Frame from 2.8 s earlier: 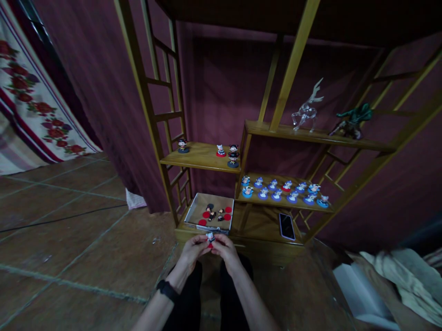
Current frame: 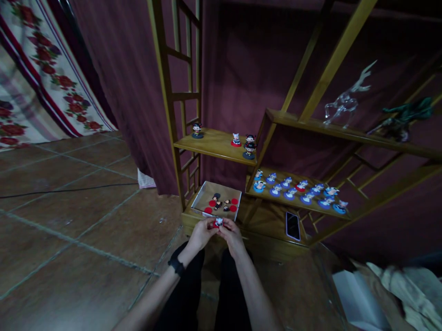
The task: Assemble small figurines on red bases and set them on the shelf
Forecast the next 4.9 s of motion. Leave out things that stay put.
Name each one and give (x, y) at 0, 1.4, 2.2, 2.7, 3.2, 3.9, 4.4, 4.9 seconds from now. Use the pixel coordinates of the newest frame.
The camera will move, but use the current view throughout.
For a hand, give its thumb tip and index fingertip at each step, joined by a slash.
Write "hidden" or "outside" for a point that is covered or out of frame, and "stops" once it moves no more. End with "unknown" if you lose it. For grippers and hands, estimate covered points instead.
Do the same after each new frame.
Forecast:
white-haired figurine on red base: (218, 223) (222, 226) (215, 185) (229, 145) (233, 147) (221, 135) stops
left hand: (220, 231)/(221, 222) (215, 231)/(223, 223) (215, 187)/(215, 183) (231, 147)/(227, 147) (234, 149)/(230, 149) (223, 137)/(221, 137) (220, 139)/(219, 138) (236, 144)/(238, 138)
right hand: (220, 226)/(221, 221) (222, 230)/(223, 221) (229, 225)/(225, 220) stops

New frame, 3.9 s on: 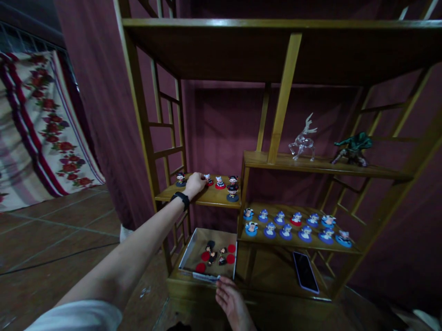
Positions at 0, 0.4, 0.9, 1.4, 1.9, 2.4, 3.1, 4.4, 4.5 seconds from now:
left hand: (208, 182)/(207, 183) (205, 185)/(204, 184) (221, 188)/(222, 181) (222, 185)/(222, 178) (209, 188)/(209, 174) (210, 188)/(209, 173) (194, 249)/(192, 245) (202, 246)/(203, 243) (204, 247)/(205, 244)
right hand: (227, 286)/(224, 280) (228, 287)/(225, 280) (226, 286)/(224, 281) (225, 286)/(223, 281) (224, 287)/(221, 282) (224, 287)/(221, 282) (219, 250)/(217, 249) (211, 245)/(209, 243) (206, 251)/(207, 243)

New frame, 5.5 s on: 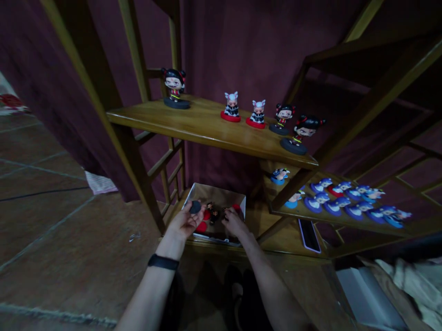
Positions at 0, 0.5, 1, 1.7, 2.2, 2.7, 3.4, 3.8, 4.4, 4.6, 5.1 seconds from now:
black-haired figurine: (225, 217) (217, 208) (218, 207) (218, 208) (216, 210) (215, 210) (213, 206) (212, 207) (210, 214) (214, 226) (226, 264)
dark gray round base: (195, 207) (204, 209) (208, 210) (209, 212) (209, 215) hidden hidden hidden (212, 223) (215, 236) hidden
left hand: (194, 203)/(199, 202) (201, 206)/(206, 206) (206, 207)/(209, 207) (209, 208)/(212, 208) stops
right hand: (224, 220)/(221, 215) (221, 207)/(222, 204) (215, 207)/(217, 204) (215, 210)/(218, 204) (214, 214)/(214, 207) (212, 213)/(213, 207) (213, 210)/(214, 212) (212, 210)/(212, 213) (224, 217)/(221, 212) (226, 232)/(221, 225) (231, 280)/(227, 267)

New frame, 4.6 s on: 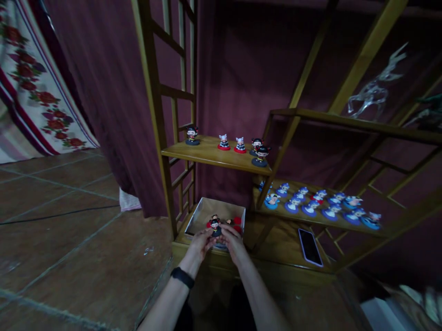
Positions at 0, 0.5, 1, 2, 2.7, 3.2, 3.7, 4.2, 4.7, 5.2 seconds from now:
black-haired figurine: (215, 227) (223, 255) (223, 263) (220, 265) (219, 261) (223, 262) (228, 263) (229, 263) (221, 262) (220, 261)
dark gray round base: (216, 234) hidden hidden hidden hidden hidden hidden hidden (221, 270) (220, 269)
left hand: (214, 230)/(214, 229) (224, 263)/(222, 257) (226, 274)/(222, 268) (223, 270)/(217, 267) (221, 275)/(218, 261) (219, 275)/(223, 259) (216, 278)/(224, 259) (219, 278)/(225, 259) (219, 267)/(219, 260) (218, 268)/(213, 264)
right hand: (224, 229)/(221, 226) (225, 262)/(224, 256) (223, 273)/(224, 267) (227, 263)/(224, 261) (223, 271)/(225, 259) (220, 271)/(223, 258) (223, 270)/(226, 254) (226, 272)/(229, 256) (225, 269)/(225, 258) (225, 265)/(224, 257)

